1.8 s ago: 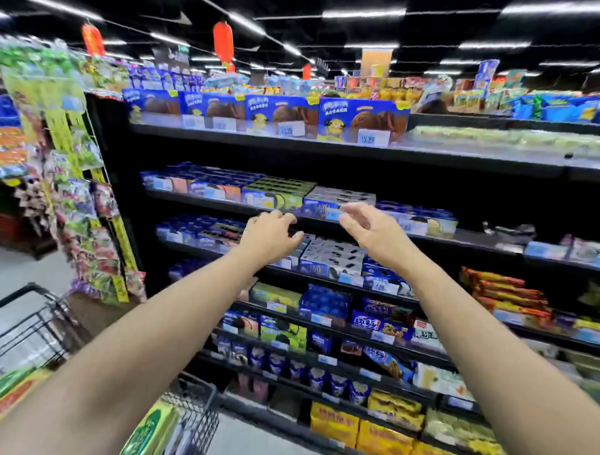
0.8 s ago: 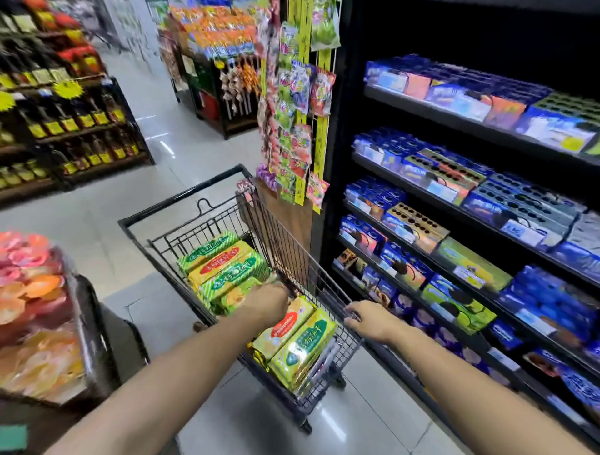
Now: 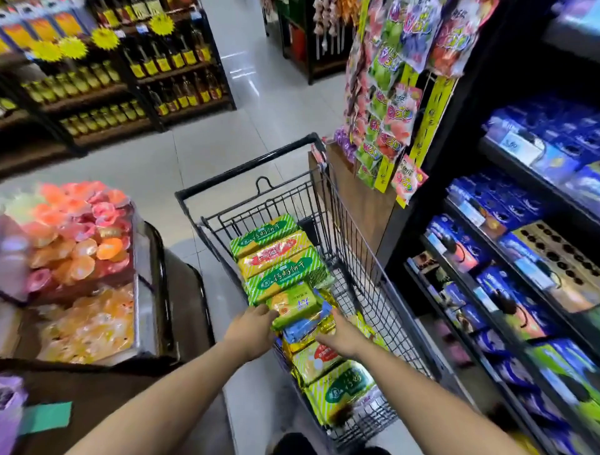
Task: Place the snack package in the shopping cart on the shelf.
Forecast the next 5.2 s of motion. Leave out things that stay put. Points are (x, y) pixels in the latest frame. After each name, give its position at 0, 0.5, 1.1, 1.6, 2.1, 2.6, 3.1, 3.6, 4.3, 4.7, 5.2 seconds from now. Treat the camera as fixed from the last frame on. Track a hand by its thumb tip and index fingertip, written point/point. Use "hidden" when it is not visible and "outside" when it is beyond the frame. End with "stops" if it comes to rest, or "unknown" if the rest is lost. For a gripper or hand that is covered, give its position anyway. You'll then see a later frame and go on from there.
small green cracker packet: (292, 304) (291, 305) (293, 312) (370, 391) outside hidden hidden hidden hidden hidden hidden
small blue cracker packet: (306, 325) (293, 330) (313, 353) (336, 379) outside outside hidden hidden hidden hidden hidden
left hand: (272, 328)/(277, 311) (270, 294)/(278, 273) (269, 286)/(277, 273) (374, 346)/(369, 360) outside outside unknown
right hand: (315, 334)/(332, 308) (291, 304)/(327, 307) (285, 303)/(324, 312) (367, 388)/(358, 389) outside unknown

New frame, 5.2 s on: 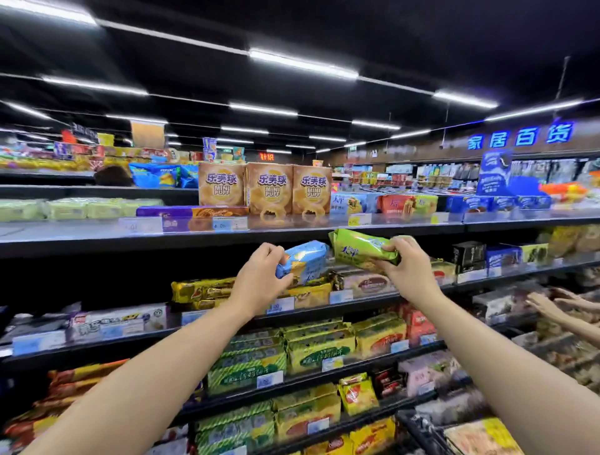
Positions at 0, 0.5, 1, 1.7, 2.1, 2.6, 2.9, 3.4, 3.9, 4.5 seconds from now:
small green cracker packet: (363, 250) (433, 209) (442, 199) (451, 190) (449, 187) (437, 201) (429, 204) (433, 201) (440, 203) (440, 203)
small blue cracker packet: (304, 262) (365, 204) (346, 174) (357, 182) (367, 200) (367, 205) (368, 206) (371, 191) (371, 175) (352, 204)
left hand: (291, 275)/(283, 266) (347, 221)/(344, 209) (361, 194)/(360, 186) (357, 197)/(356, 190) (380, 203)/(373, 187) (375, 205)/(370, 190) (372, 209)/(370, 193) (373, 184)/(375, 165) (372, 170)/(358, 161) (351, 198)/(348, 195)
right hand: (380, 265)/(386, 254) (445, 228)/(450, 217) (458, 214)/(460, 204) (466, 202)/(468, 193) (462, 195)/(464, 187) (451, 195)/(443, 189) (438, 204)/(435, 203) (426, 192)/(424, 190) (378, 186)/(379, 164) (359, 200)/(351, 194)

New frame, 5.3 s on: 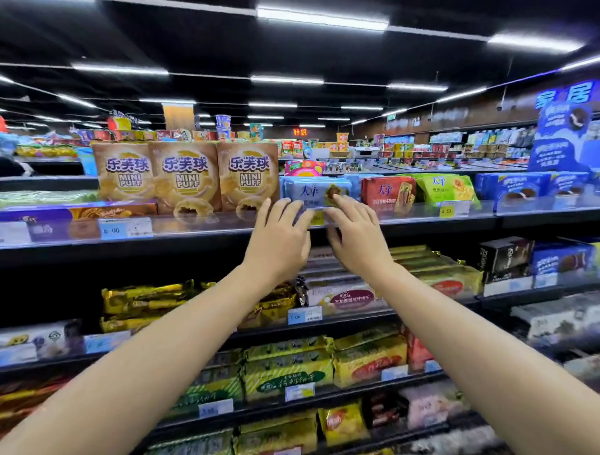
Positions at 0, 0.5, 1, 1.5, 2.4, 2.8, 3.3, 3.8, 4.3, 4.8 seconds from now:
left hand: (305, 234)/(307, 211) (200, 406)/(198, 372) outside unknown
right hand: (333, 228)/(330, 212) (257, 379)/(247, 353) outside unknown

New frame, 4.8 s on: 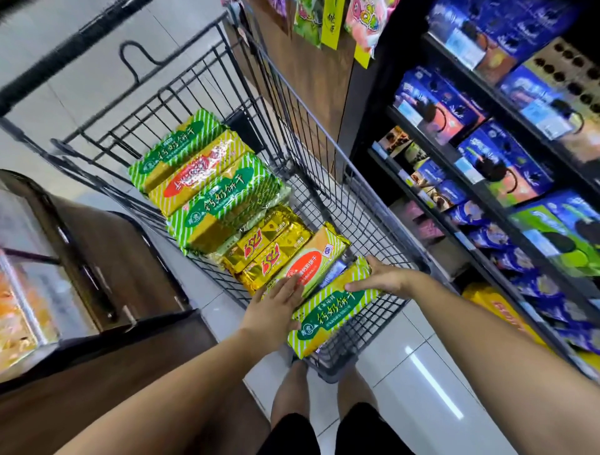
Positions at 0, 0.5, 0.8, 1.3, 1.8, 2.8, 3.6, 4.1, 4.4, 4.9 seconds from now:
yellow striped biscuit pack with green oval label: (333, 308) (343, 308) (426, 291) outside outside hidden hidden hidden hidden hidden
left hand: (298, 321)/(301, 281) (303, 289)/(306, 269) (374, 243)/(367, 256) outside unknown
right hand: (344, 287)/(360, 258) (362, 296)/(363, 268) (497, 310)/(480, 287) outside unknown

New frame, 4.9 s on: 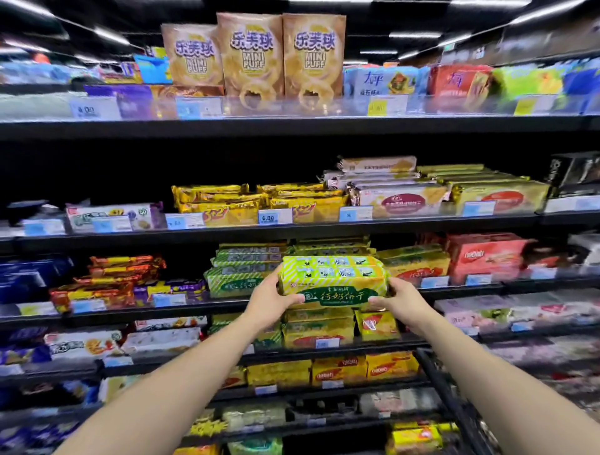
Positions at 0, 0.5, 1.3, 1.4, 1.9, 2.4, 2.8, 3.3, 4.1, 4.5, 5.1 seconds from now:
yellow striped biscuit pack with green oval label: (334, 281) (336, 253) stops
left hand: (306, 297)/(286, 266) (311, 261)/(291, 265) (305, 262)/(290, 259) (307, 266)/(292, 270) (282, 325)/(275, 311) outside/(50, 436) outside outside outside outside outside
right hand: (368, 300)/(371, 288) (365, 262)/(376, 258) (371, 260)/(382, 258) (370, 263)/(381, 259) (333, 314)/(332, 293) (125, 415)/(127, 383) outside outside outside outside outside

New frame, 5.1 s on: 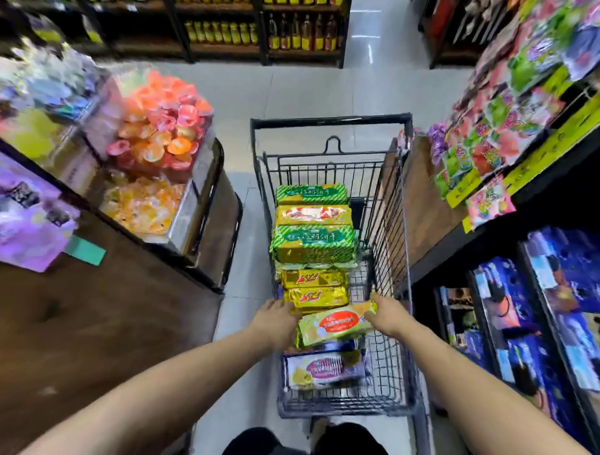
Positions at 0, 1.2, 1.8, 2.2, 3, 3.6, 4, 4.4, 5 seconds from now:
yellow striped biscuit pack with red oval label: (337, 323) (320, 330) (371, 339) outside hidden hidden hidden hidden hidden
left hand: (291, 327)/(296, 311) (282, 340)/(291, 322) (323, 309)/(316, 304) (435, 442)/(431, 441) unknown
right hand: (366, 312)/(373, 295) (337, 315)/(350, 312) (391, 362)/(409, 349) outside unknown

